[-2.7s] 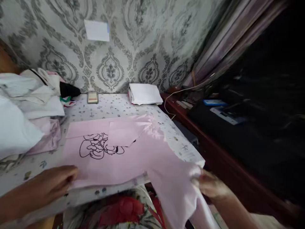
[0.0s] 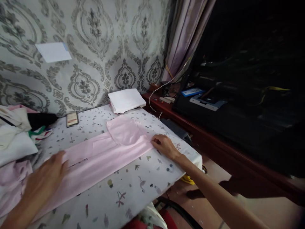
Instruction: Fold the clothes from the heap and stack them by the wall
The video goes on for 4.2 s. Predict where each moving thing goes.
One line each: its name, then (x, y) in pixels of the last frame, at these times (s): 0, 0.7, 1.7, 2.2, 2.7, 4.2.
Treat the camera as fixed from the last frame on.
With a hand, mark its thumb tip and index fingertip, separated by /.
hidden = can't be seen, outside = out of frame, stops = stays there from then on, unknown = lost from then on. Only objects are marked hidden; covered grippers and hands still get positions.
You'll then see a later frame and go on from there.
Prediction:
pink T-shirt with black cartoon print: (98, 158) (109, 152) (105, 152) (104, 152) (100, 154) (102, 157)
right hand: (153, 141)/(152, 144) (154, 141)/(153, 143) (138, 145)/(137, 145) (125, 155)/(122, 150) (136, 141)/(132, 139) (143, 137)/(140, 137)

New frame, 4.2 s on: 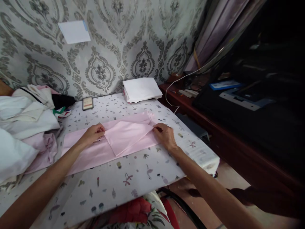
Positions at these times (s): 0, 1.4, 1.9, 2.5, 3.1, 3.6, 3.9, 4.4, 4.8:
pink T-shirt with black cartoon print: (113, 141) (117, 138) (117, 137) (115, 140) (116, 138) (120, 138) (119, 138) (115, 139) (115, 140)
left hand: (105, 133)/(104, 133) (121, 137)/(123, 134) (135, 137)/(135, 128) (125, 146)/(123, 128) (125, 149)/(122, 130) (107, 142)/(103, 129) (79, 144)/(77, 135) (66, 151)/(66, 154) (62, 153)/(60, 154)
right hand: (156, 129)/(152, 129) (157, 124)/(154, 126) (141, 136)/(140, 125) (119, 136)/(120, 124) (140, 125)/(142, 117) (111, 136)/(110, 127) (92, 148)/(93, 138) (83, 148)/(79, 145) (76, 153)/(74, 144)

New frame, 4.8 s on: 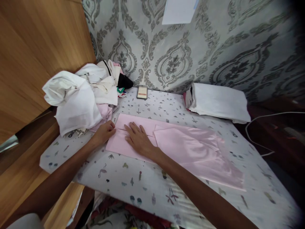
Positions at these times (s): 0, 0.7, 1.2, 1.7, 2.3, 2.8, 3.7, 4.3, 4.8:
left hand: (116, 130)/(113, 129) (127, 141)/(127, 127) (124, 149)/(123, 130) (117, 143)/(122, 136) (120, 130)/(117, 133) (123, 139)/(125, 135) (115, 127)/(114, 130) (114, 126)/(112, 129) (124, 131)/(125, 122)
right hand: (126, 136)/(124, 126) (125, 137)/(123, 128) (142, 139)/(138, 132) (235, 159)/(225, 151) (228, 162)/(226, 164) (214, 157)/(210, 150) (149, 137)/(144, 135) (148, 131)/(144, 133) (136, 136)/(135, 127)

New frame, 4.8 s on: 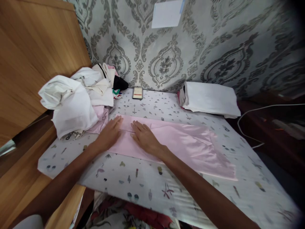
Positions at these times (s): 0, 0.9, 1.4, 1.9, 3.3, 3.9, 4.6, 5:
pink T-shirt with black cartoon print: (163, 142) (163, 144) (162, 143) (162, 143) (160, 142) (181, 146) (187, 148) (187, 150)
left hand: (120, 131)/(121, 122) (112, 130)/(111, 130) (110, 129)/(109, 130) (109, 127)/(109, 129) (121, 115)/(119, 115) (168, 114)/(164, 113) (177, 157)/(173, 157) (166, 140)/(167, 138)
right hand: (131, 135)/(131, 127) (124, 139)/(123, 130) (123, 139)/(122, 130) (110, 139)/(112, 130) (113, 130)/(110, 129) (170, 136)/(169, 134) (178, 142)/(177, 138) (186, 144)/(179, 139)

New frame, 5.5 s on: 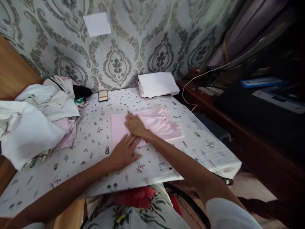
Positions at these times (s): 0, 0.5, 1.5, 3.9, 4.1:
pink T-shirt with black cartoon print: (145, 127) (145, 129) (146, 128) (162, 124) (160, 125)
left hand: (142, 156)/(141, 141) (114, 113)/(114, 115) (120, 153)/(116, 151) (166, 118)/(162, 110) (167, 123)/(165, 116)

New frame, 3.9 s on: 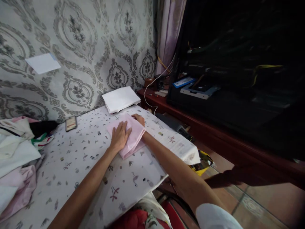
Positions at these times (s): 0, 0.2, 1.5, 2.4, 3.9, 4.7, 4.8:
pink T-shirt with black cartoon print: (129, 134) (129, 136) (129, 133) (127, 139) (111, 144) (117, 98) (117, 98)
left hand: (130, 128)/(127, 122) (132, 132)/(130, 126) (130, 155)/(136, 146) (120, 131)/(120, 126) (102, 149)/(99, 144) (111, 102)/(106, 98) (111, 102)/(106, 100)

